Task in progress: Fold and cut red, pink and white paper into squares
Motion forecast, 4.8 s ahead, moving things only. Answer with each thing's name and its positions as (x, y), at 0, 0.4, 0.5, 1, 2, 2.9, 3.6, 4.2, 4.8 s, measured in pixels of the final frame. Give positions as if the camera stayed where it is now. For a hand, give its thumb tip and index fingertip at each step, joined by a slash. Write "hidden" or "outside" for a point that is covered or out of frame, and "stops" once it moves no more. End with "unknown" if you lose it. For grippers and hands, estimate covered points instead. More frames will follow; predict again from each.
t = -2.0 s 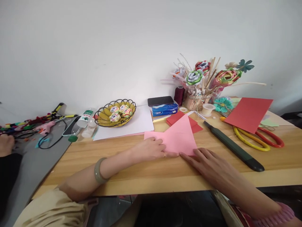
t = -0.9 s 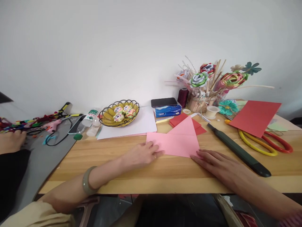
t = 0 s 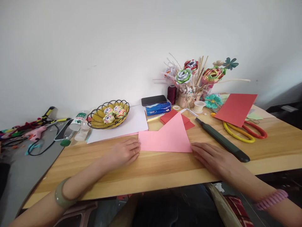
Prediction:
pink paper sheet with diagonal fold: (171, 137) (169, 136) (170, 136) (177, 133) (171, 145) (171, 148) (169, 144) (178, 159) (179, 158)
dark green utility knife: (223, 141) (223, 141) (223, 141) (223, 141) (223, 141) (223, 141) (218, 134) (224, 163) (218, 163)
left hand: (139, 152)/(141, 149) (149, 150)/(149, 149) (153, 152)/(153, 147) (166, 148)/(166, 147) (153, 169)/(159, 161) (128, 176)/(137, 168) (170, 141)/(168, 129) (176, 164)/(183, 151) (179, 168)/(184, 150)
right hand: (199, 158)/(188, 149) (187, 151)/(186, 153) (188, 149)/(188, 153) (177, 151)/(171, 146) (192, 167)/(180, 159) (216, 167)/(202, 162) (211, 136)/(213, 131) (227, 157)/(224, 161) (216, 155)/(219, 164)

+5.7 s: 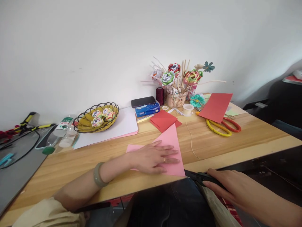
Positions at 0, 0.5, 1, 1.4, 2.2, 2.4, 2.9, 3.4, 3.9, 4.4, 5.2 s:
pink paper sheet with diagonal fold: (168, 155) (167, 155) (168, 154) (167, 150) (164, 140) stops
dark green utility knife: (210, 180) (206, 181) (207, 185) (205, 185) (207, 136) (202, 131) (199, 134) (198, 137) (197, 137) (196, 138) (193, 139)
left hand: (167, 173)/(180, 163) (168, 176)/(179, 163) (168, 176)/(180, 163) (170, 169)/(179, 156) (169, 137)/(164, 124) (167, 134)/(166, 127) (165, 128)/(165, 130) (171, 154)/(173, 134) (172, 157)/(172, 136) (172, 158)/(174, 138) (172, 158)/(175, 140)
right hand: (203, 181)/(209, 187) (199, 182)/(207, 188) (200, 187)/(210, 197) (200, 188)/(203, 183) (203, 141)/(206, 134) (200, 134)/(199, 128) (195, 137)/(191, 129) (194, 139)/(189, 134) (193, 140)/(188, 135) (193, 141)/(187, 135) (192, 142)/(184, 136)

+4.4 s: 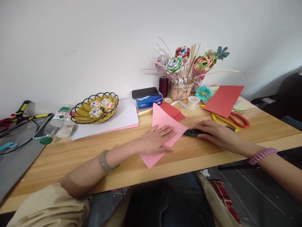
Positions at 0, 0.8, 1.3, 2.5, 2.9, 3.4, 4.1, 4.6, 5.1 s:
dark green utility knife: (202, 132) (199, 134) (198, 135) (196, 138) (195, 139) (194, 141) (191, 144) (189, 146) (188, 147)
left hand: (175, 152)/(176, 131) (174, 152)/(178, 134) (174, 152)/(178, 134) (174, 152)/(178, 133) (172, 144)/(178, 133) stops
right hand: (198, 135)/(191, 129) (196, 137)/(188, 130) (195, 138)/(186, 130) (194, 141)/(184, 134) (193, 142)/(182, 135) (192, 145)/(181, 137) (191, 149)/(179, 140) (188, 151)/(176, 141) (188, 151)/(175, 142)

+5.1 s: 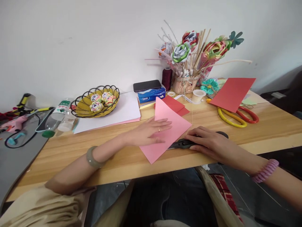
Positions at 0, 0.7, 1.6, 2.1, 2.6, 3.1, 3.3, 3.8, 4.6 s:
dark green utility knife: (192, 143) (191, 145) (191, 146) (188, 146) (188, 147) (185, 149) (185, 151) (181, 152) (212, 128)
left hand: (167, 143)/(174, 127) (156, 156)/(169, 134) stops
right hand: (192, 147)/(179, 137) (191, 149)/(179, 141) (188, 150)/(177, 140) (185, 151)/(172, 141) (184, 152)/(172, 141) (182, 153)/(169, 143) (182, 154)/(169, 143) (179, 157)/(166, 147) (212, 135)/(206, 124)

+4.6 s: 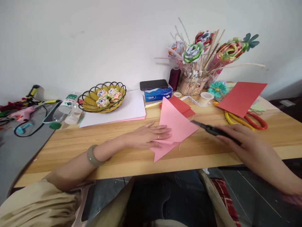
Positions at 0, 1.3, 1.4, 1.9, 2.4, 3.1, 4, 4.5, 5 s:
pink paper sheet with diagonal fold: (175, 127) (180, 132) (180, 132) (183, 139) (177, 142) (163, 139) (155, 135) (158, 150) (165, 146)
dark green utility knife: (218, 132) (228, 126) stops
white spool of cream thread: (206, 99) (206, 99) (206, 99) (206, 99) (206, 99) (209, 101) (206, 91) (210, 91) hidden
left hand: (163, 148)/(173, 137) (181, 162)/(181, 138) (181, 164)/(181, 138) (166, 158)/(175, 152) (170, 164)/(168, 161) (144, 126)/(144, 129) (139, 123)/(139, 125) (136, 137)/(141, 124) (158, 122)/(164, 127)

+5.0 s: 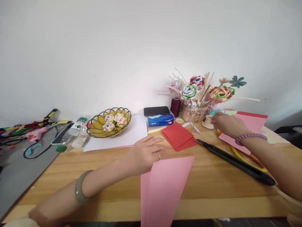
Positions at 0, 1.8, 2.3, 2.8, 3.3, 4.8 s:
pink paper sheet with diagonal fold: (164, 188) (174, 165) stops
white spool of cream thread: hidden (174, 158) (165, 147) (157, 130) (153, 121) (158, 118)
left hand: (159, 154)/(165, 159) (167, 133)/(173, 122) (168, 161)/(172, 145) (161, 139)/(157, 129) (158, 127)/(158, 122) (157, 121)/(157, 121)

